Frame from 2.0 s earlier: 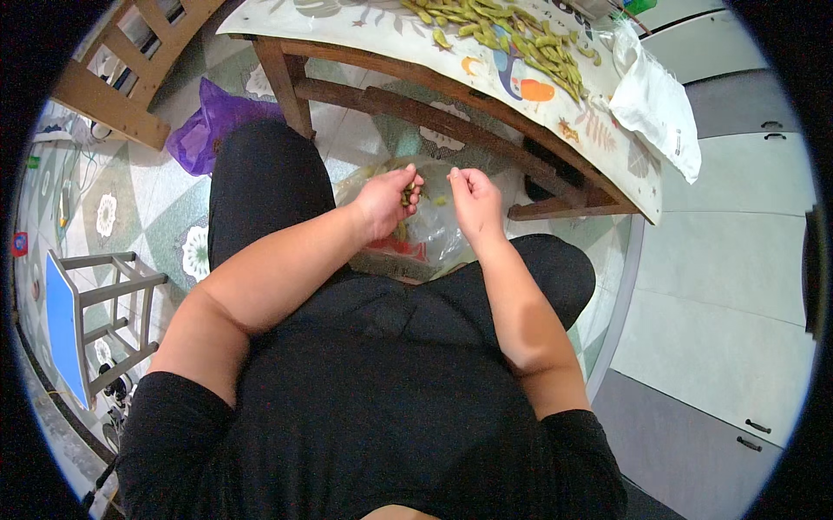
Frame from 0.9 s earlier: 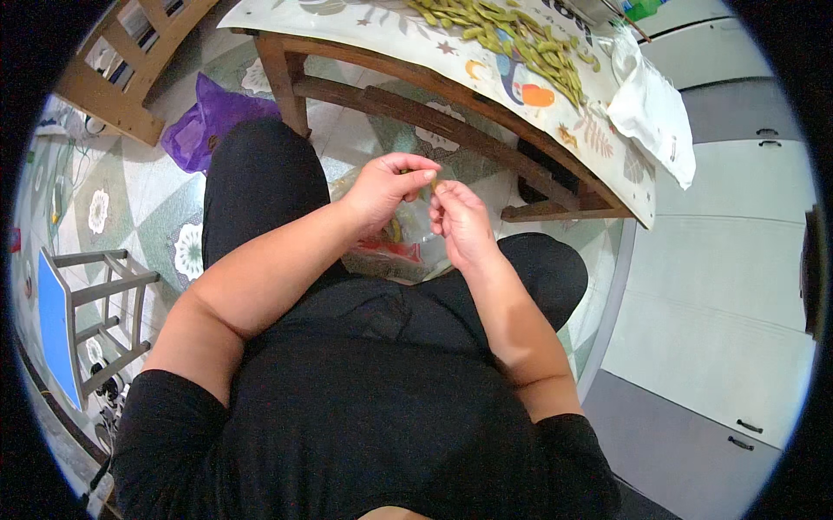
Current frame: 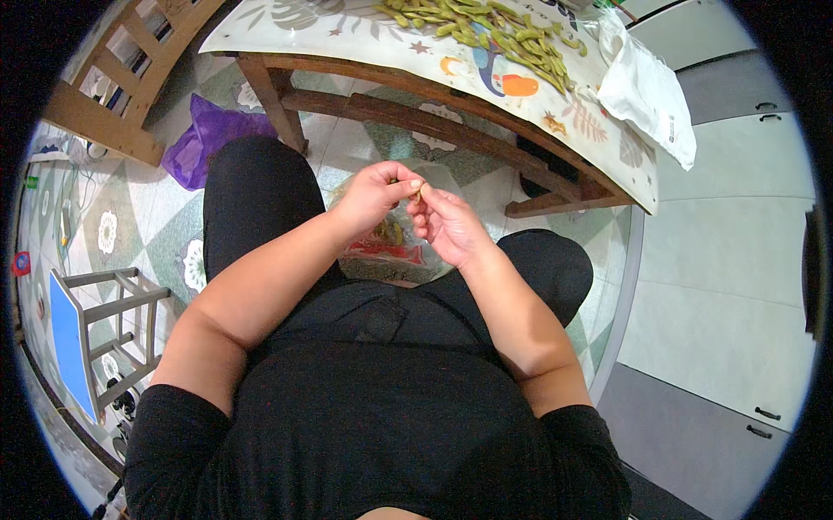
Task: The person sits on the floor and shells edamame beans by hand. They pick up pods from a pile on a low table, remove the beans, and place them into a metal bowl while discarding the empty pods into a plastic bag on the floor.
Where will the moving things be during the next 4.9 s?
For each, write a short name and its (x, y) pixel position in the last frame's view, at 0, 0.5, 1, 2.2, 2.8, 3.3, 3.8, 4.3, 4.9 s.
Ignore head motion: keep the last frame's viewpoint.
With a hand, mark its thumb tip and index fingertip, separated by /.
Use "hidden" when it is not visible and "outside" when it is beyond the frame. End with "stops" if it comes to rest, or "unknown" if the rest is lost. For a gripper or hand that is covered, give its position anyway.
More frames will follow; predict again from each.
small curved edamame pod: (446, 64) (446, 64) (446, 64) hidden (419, 179) (418, 195) (423, 181) stops
left hand: (417, 184)/(419, 185) (415, 181)/(421, 186) (406, 173)/(407, 182) (426, 191)/(420, 193) (414, 170)/(424, 168) (415, 183)/(416, 185) (416, 184)/(418, 182) (415, 184)/(417, 191) (415, 180)/(416, 184)
right hand: (426, 186)/(421, 197) (418, 193)/(419, 198) (411, 201)/(418, 204) (481, 45)/(490, 45) (430, 185)/(426, 188) (425, 193)/(421, 199) (426, 189)/(426, 192) stops

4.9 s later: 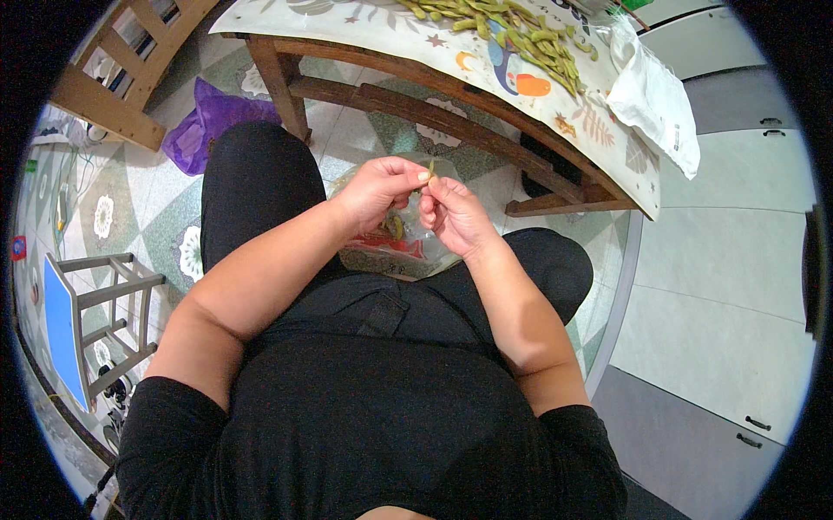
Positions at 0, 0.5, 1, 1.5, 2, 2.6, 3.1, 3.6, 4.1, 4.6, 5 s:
long green edamame pod: hidden hidden hidden hidden hidden hidden hidden hidden hidden (569, 74) (500, 137)
left hand: (423, 174)/(424, 177) (424, 177)/(426, 181) (420, 180)/(421, 182) (421, 171)/(420, 180) (418, 172)/(419, 177) (415, 178)/(425, 175) (405, 168)/(411, 170) (425, 172)/(413, 199) (422, 177)/(427, 184) (424, 171)/(424, 188) (419, 168)/(427, 172)
right hand: (437, 178)/(431, 192) (438, 181)/(431, 195) (434, 188)/(423, 200) (431, 181)/(418, 196) (429, 182)/(426, 196) (426, 186)/(421, 194) (430, 187)/(438, 199) (450, 113)/(451, 114) (481, 24)/(476, 17) (538, 57)/(545, 52) (526, 116)/(523, 109)

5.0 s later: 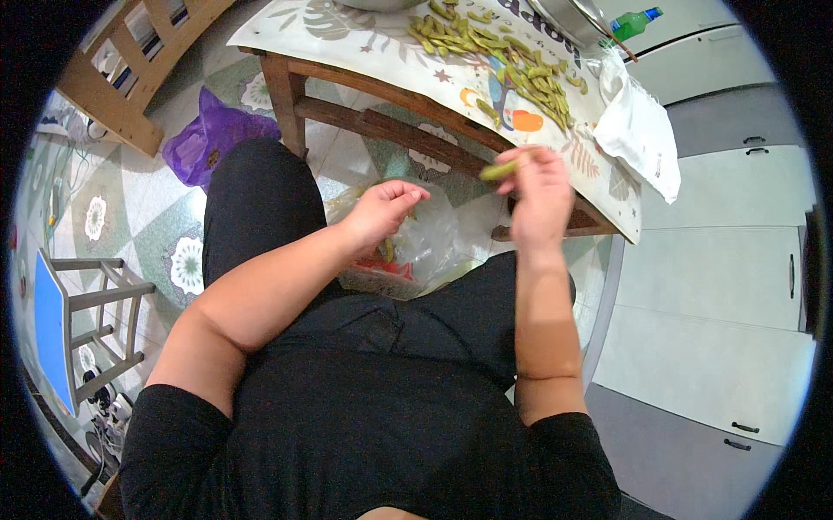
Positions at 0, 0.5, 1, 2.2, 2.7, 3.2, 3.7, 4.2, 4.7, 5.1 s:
long green edamame pod: (498, 170) (429, 221) (430, 231) (422, 211) (426, 207) (423, 210) (415, 201) stops
left hand: (419, 195)/(426, 199) (421, 198)/(424, 197) (426, 208)/(422, 207) (416, 205)/(420, 201) (424, 211)/(423, 213) (417, 204)/(414, 207) (413, 202)/(413, 200) (415, 205)/(418, 205) stops
right hand: (523, 152)/(520, 145) (432, 212)/(427, 216) (432, 218)/(426, 224) (426, 208)/(426, 212) (430, 206)/(427, 206) (425, 207)/(424, 206) (419, 212)/(421, 214) (425, 210)/(422, 211) stops

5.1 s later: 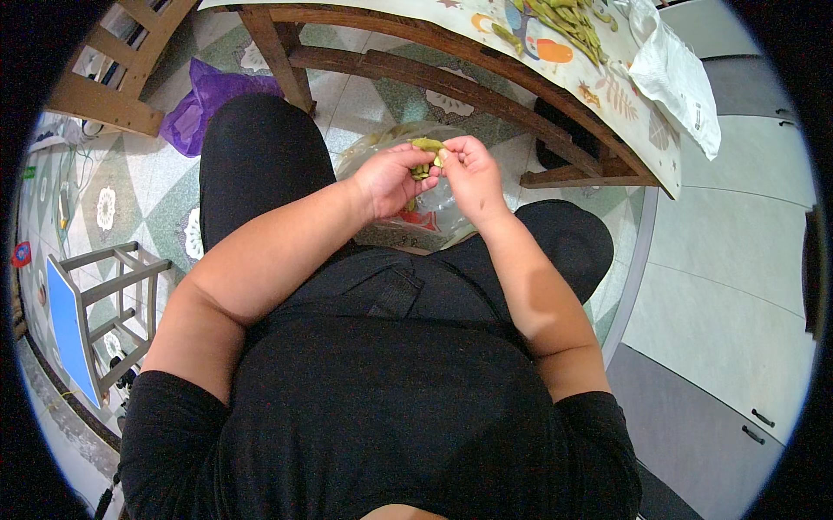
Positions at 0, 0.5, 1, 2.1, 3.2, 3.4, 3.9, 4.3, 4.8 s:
long green edamame pod: (428, 146) (441, 135) (428, 187) stops
plump green edamame pod: (506, 35) (506, 35) (506, 35) (449, 171) (441, 154) (434, 159) (438, 153) (435, 153) (445, 142)
handful of shelled edamame beans: (420, 170) (420, 170) hidden (418, 147) (408, 166) (412, 171) hidden hidden hidden
left hand: (430, 154)/(437, 151) (430, 148)/(438, 147) (414, 131)/(424, 146) (444, 154)/(446, 151) (433, 141)/(437, 146) (435, 145)/(433, 150) (436, 144)/(440, 150) (428, 138)/(429, 144) (440, 148)/(442, 149)
right hand: (440, 153)/(439, 150) (448, 149)/(453, 134) (509, 95)/(512, 92) (455, 162)/(453, 168) (442, 157)/(443, 172) (439, 167)/(444, 168) (440, 158)/(444, 163) (435, 159)/(436, 168) (446, 154)/(443, 158)

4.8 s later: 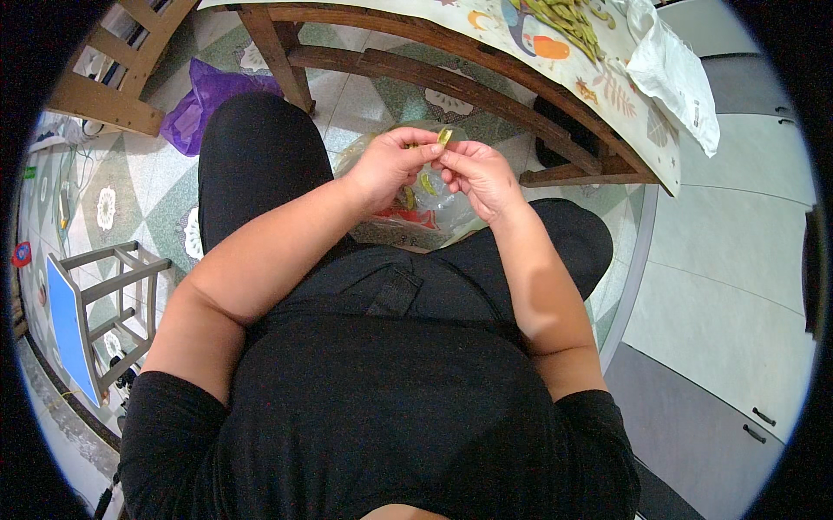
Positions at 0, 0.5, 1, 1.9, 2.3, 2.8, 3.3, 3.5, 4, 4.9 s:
handful of shelled edamame beans: hidden (402, 170) (410, 171) hidden hidden hidden (407, 166) (405, 169) (408, 173) (407, 154)
left hand: (437, 145)/(440, 147) (427, 141)/(428, 145) (428, 141)/(431, 144) (430, 145)/(431, 142) (429, 142)/(429, 144) (427, 144)/(428, 146) (423, 144)/(427, 145) (425, 145)/(429, 148) (427, 155)/(428, 158) (400, 123)/(431, 136)
right hand: (444, 152)/(440, 156) (441, 153)/(439, 159) (441, 147)/(440, 153) (449, 140)/(447, 146) (442, 145)/(439, 159) (442, 150)/(437, 161) (431, 158)/(431, 166) (435, 158)/(434, 167) (432, 163)/(433, 173) (442, 149)/(444, 168)

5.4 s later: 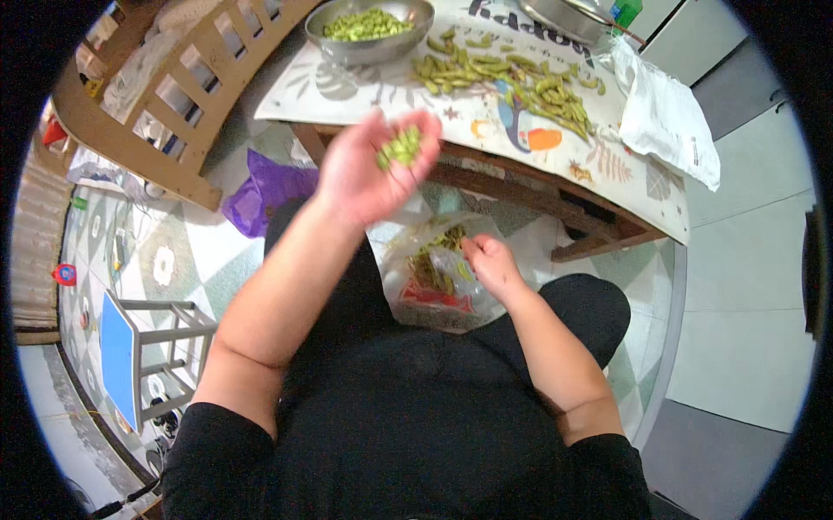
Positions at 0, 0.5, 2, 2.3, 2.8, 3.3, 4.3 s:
bunch of unshelled edamame pods: hidden (485, 64) (495, 65) (505, 65) (496, 68) (497, 70) (483, 68)
left hand: (377, 111)/(423, 112) outside (488, 92)/(494, 84) (504, 65)/(505, 59) (492, 70)/(493, 64) (496, 74)/(502, 65) (526, 51)/(519, 42)
right hand: (463, 243)/(465, 252) (450, 250)/(458, 256) (434, 273)/(439, 271) (432, 273)/(438, 272) (436, 279)/(443, 280) stops

